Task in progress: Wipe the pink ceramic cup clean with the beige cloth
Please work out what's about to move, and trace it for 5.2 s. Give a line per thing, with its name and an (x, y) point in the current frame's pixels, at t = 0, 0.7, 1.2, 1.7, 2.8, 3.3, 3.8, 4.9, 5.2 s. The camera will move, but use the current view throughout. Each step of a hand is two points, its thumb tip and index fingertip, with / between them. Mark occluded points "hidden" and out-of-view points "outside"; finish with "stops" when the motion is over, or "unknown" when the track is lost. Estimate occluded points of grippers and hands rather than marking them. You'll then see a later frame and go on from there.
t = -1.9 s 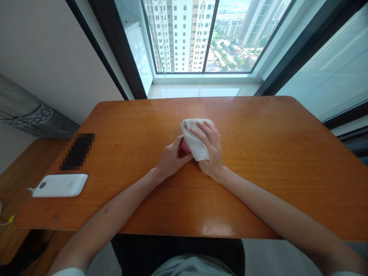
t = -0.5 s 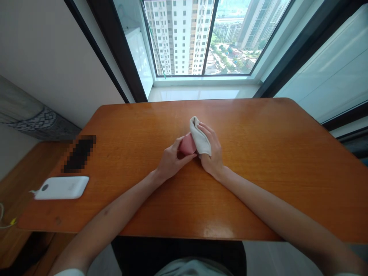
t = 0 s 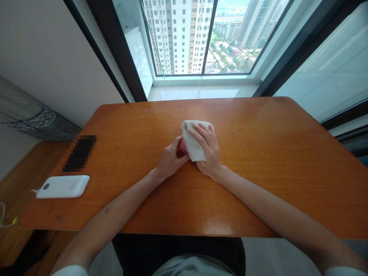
right hand: (194, 150)/(190, 130) (193, 152)/(187, 133) (197, 147)/(192, 129) (200, 145)/(195, 126) (189, 157)/(183, 138) (199, 144)/(195, 127) (191, 153)/(185, 134) (200, 145)/(195, 127) (197, 149)/(191, 130)

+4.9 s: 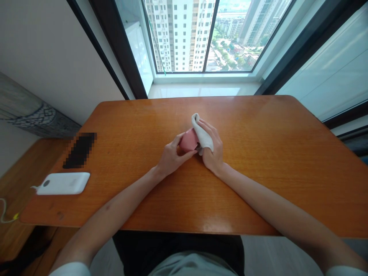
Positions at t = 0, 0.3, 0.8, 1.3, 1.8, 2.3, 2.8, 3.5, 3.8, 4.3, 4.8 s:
pink ceramic cup: (190, 140) (188, 143) (190, 140) (189, 141) (186, 144) (180, 148) (183, 146) (186, 144) (191, 139) (185, 152) (193, 141)
beige cloth: (202, 134) (198, 136) (203, 132) (199, 134) (198, 137) (195, 140) (196, 138) (199, 137) (204, 132) (199, 140) (206, 133)
left hand: (196, 151)/(188, 135) (195, 151)/(188, 137) (195, 151)/(188, 135) (195, 152)/(188, 135) (195, 152)/(188, 135) (193, 152)/(187, 139) (195, 152)/(187, 138) (194, 152)/(188, 137) (196, 151)/(188, 135) (196, 159)/(190, 140) (197, 154)/(190, 139)
right hand: (202, 143)/(196, 124) (198, 146)/(192, 128) (201, 142)/(201, 120) (198, 144)/(196, 124) (197, 146)/(193, 126) (192, 154)/(187, 133) (196, 150)/(189, 130) (196, 149)/(192, 128) (204, 139)/(197, 122) (193, 154)/(189, 133) (207, 138)/(199, 121)

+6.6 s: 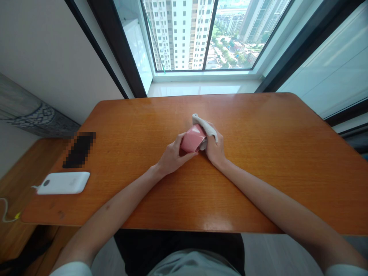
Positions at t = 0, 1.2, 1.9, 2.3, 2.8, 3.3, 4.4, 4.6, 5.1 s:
beige cloth: (206, 130) (200, 138) (203, 133) (204, 129) (203, 131) (200, 136) (202, 135) (205, 132) (205, 130)
right hand: (206, 129)/(198, 120) (200, 147)/(194, 126) (206, 137)/(195, 123) (207, 127)/(196, 122) (203, 131)/(194, 122) (200, 142)/(193, 126) (203, 138)/(195, 125) (207, 132)/(197, 122) (207, 129)/(196, 122)

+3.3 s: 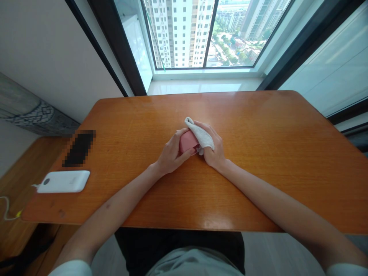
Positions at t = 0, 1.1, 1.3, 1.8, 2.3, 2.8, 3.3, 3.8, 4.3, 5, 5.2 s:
beige cloth: (201, 135) (203, 133) (206, 130) (206, 128) (199, 139) (195, 142) (195, 142) stops
left hand: (194, 151)/(189, 130) (196, 151)/(190, 132) (196, 151)/(190, 132) (195, 151)/(189, 133) (194, 151)/(190, 136) (191, 154)/(192, 148) (190, 153)/(191, 148) (189, 152)/(190, 147) (188, 152)/(191, 148) (189, 152)/(190, 147) (191, 152)/(190, 142)
right hand: (201, 140)/(194, 124) (204, 136)/(196, 124) (208, 130)/(198, 121) (208, 128)/(196, 120) (194, 154)/(189, 132) (184, 162)/(174, 146) (185, 161)/(176, 142) (186, 159)/(176, 141) (186, 160)/(176, 142) (187, 159)/(177, 141) (189, 156)/(181, 137)

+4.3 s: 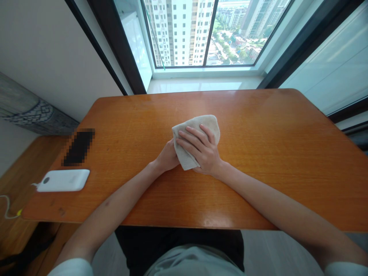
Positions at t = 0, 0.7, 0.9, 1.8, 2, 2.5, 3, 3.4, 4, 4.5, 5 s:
beige cloth: (195, 140) (195, 140) (197, 138) (211, 125) (197, 140) (195, 140) (203, 130) (211, 126) (194, 138) (203, 129) (206, 127)
left hand: (188, 151)/(190, 147) (189, 151)/(190, 146) (191, 150)/(190, 141) (195, 150)/(189, 131) (193, 150)/(190, 133) (190, 148)/(190, 144) (194, 149)/(189, 129) (194, 148)/(188, 129) (190, 148)/(188, 143) (194, 148)/(189, 128) (195, 149)/(188, 129)
right hand: (186, 158)/(176, 140) (187, 158)/(177, 139) (189, 155)/(181, 135) (217, 126)/(206, 120) (196, 157)/(189, 134) (186, 156)/(177, 137) (204, 133)/(194, 121) (213, 130)/(203, 120) (187, 154)/(178, 135) (204, 133)/(196, 117) (209, 128)/(198, 122)

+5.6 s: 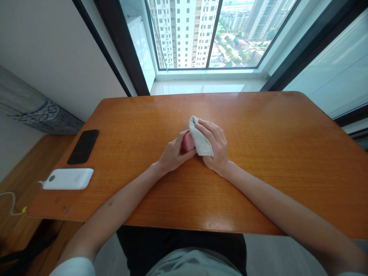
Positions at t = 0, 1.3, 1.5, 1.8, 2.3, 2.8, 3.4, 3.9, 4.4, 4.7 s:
pink ceramic cup: (190, 142) (192, 144) (185, 147) (197, 136) (197, 136) (193, 136) stops
beige cloth: (201, 136) (205, 138) (202, 139) (212, 130) (211, 128) (207, 131) (203, 132) (202, 132) (229, 124) (190, 167)
left hand: (198, 151)/(192, 131) (198, 155)/(196, 139) (198, 153)/(193, 140) (199, 150)/(193, 133) (199, 149)/(193, 133) (187, 136)/(185, 125) (180, 129)/(186, 124) (179, 129)/(182, 127) (178, 129)/(180, 127) (179, 130)/(183, 128)
right hand: (200, 145)/(196, 125) (199, 148)/(194, 129) (196, 148)/(190, 130) (217, 125)/(204, 121) (212, 130)/(202, 120) (210, 126)/(200, 122) (203, 130)/(196, 122) (202, 130)/(194, 123) (241, 122)/(229, 108) (181, 180)/(172, 154)

